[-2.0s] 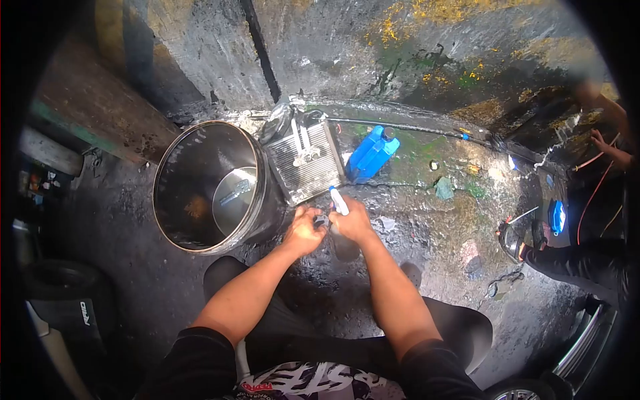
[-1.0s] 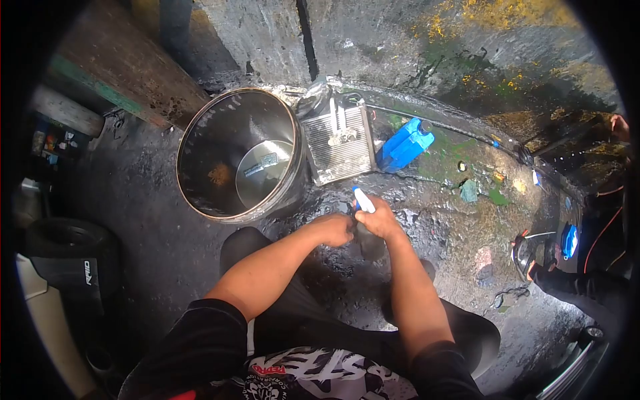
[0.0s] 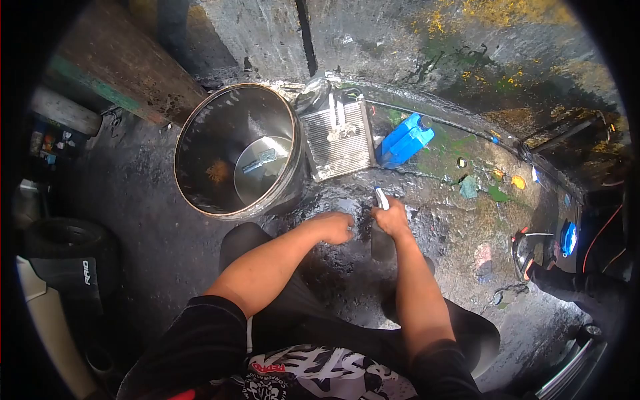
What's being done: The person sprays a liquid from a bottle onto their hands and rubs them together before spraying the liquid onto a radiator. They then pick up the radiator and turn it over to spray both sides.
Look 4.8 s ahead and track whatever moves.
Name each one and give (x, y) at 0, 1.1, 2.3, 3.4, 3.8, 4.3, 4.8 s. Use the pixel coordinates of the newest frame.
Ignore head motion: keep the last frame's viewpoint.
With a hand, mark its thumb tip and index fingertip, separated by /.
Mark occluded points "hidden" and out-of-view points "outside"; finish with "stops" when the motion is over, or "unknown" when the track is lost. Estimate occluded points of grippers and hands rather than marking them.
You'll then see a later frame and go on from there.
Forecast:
spray bottle with white and blue nozzle: (382, 214) (388, 192) (386, 237) (463, 276) (439, 285) (428, 272) (436, 257)
silver finned radiator: (338, 140) (338, 140) (336, 140) (364, 182) (359, 194) (347, 196) (340, 205)
left hand: (351, 236)/(349, 225) (349, 235)/(350, 224) (348, 98)/(330, 86) (358, 191)/(371, 169) (347, 218)/(358, 214) (343, 216)/(314, 196) (315, 220)/(301, 198)
right hand: (374, 209)/(378, 201) (381, 183)/(382, 176) (382, 242)/(379, 214) (462, 288)/(452, 254) (440, 296)/(424, 270) (427, 283)/(416, 259) (434, 270)/(432, 255)

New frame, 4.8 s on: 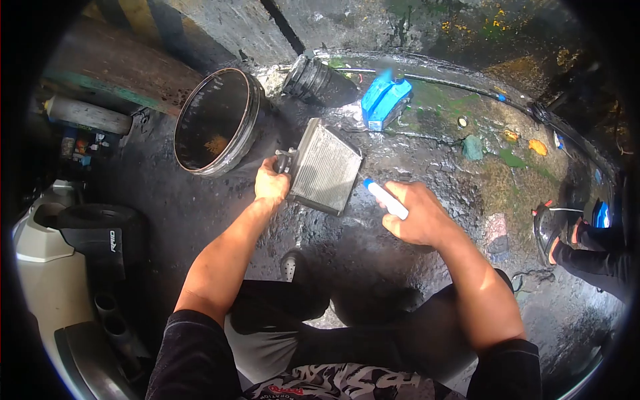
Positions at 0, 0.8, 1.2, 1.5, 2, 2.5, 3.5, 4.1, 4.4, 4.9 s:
spray bottle with white and blue nozzle: (390, 203) (406, 191) (426, 183) (433, 183) (418, 205) (387, 228) (390, 196) (405, 191) (417, 191) (442, 190)
silver finned radiator: (325, 168) (316, 140) (316, 133) (317, 128) (318, 121) (335, 132) (333, 143) (330, 147) (326, 136) (325, 119)
left hand: (283, 175)/(275, 157) (254, 155)/(253, 128) (248, 152)/(248, 125) (247, 147)/(247, 121) (250, 142)/(248, 118) (270, 143)/(270, 118) (274, 151)/(277, 125) (272, 148)/(276, 123) (265, 141)/(267, 118) (259, 130)/(258, 116)
right hand: (386, 217)/(386, 201) (400, 206)/(403, 191) (416, 193)/(418, 181) (425, 191)/(427, 178) (415, 218)/(413, 205) (390, 242)/(394, 228) (386, 215)/(371, 171) (406, 207)/(389, 165) (413, 201)/(401, 171) (439, 201)/(427, 166)

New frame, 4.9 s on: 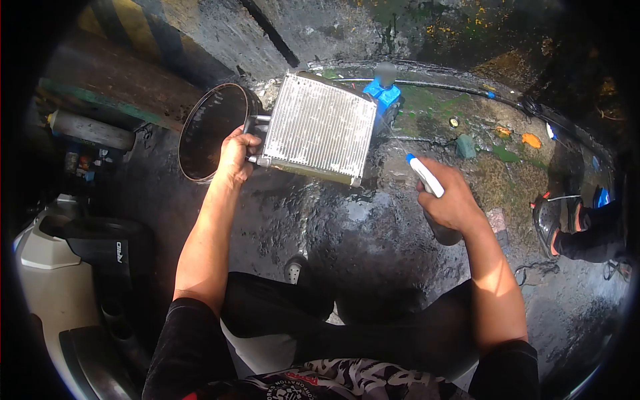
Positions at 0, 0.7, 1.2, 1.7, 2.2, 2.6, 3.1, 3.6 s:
spray bottle with white and blue nozzle: (429, 183) (422, 202) (372, 224) (345, 231) (367, 217) (371, 229) (371, 214) (380, 214)
silver finned radiator: (319, 127) (318, 121) (324, 119) (318, 132) (319, 181) (323, 183) (320, 191) (313, 192)
left hand: (257, 140)/(256, 127) (263, 133)/(263, 133) (280, 127)/(279, 129) (282, 143)/(279, 141) (286, 175)/(291, 152) (282, 174)/(302, 151) (278, 171)/(292, 160) (277, 174)/(291, 160)
right hand: (427, 194)/(413, 162) (428, 219)/(410, 190) (379, 232)/(359, 199) (352, 241)/(327, 209) (369, 228)/(352, 208) (377, 240)/(360, 220) (375, 225)/(361, 210) (381, 228)/(382, 214)

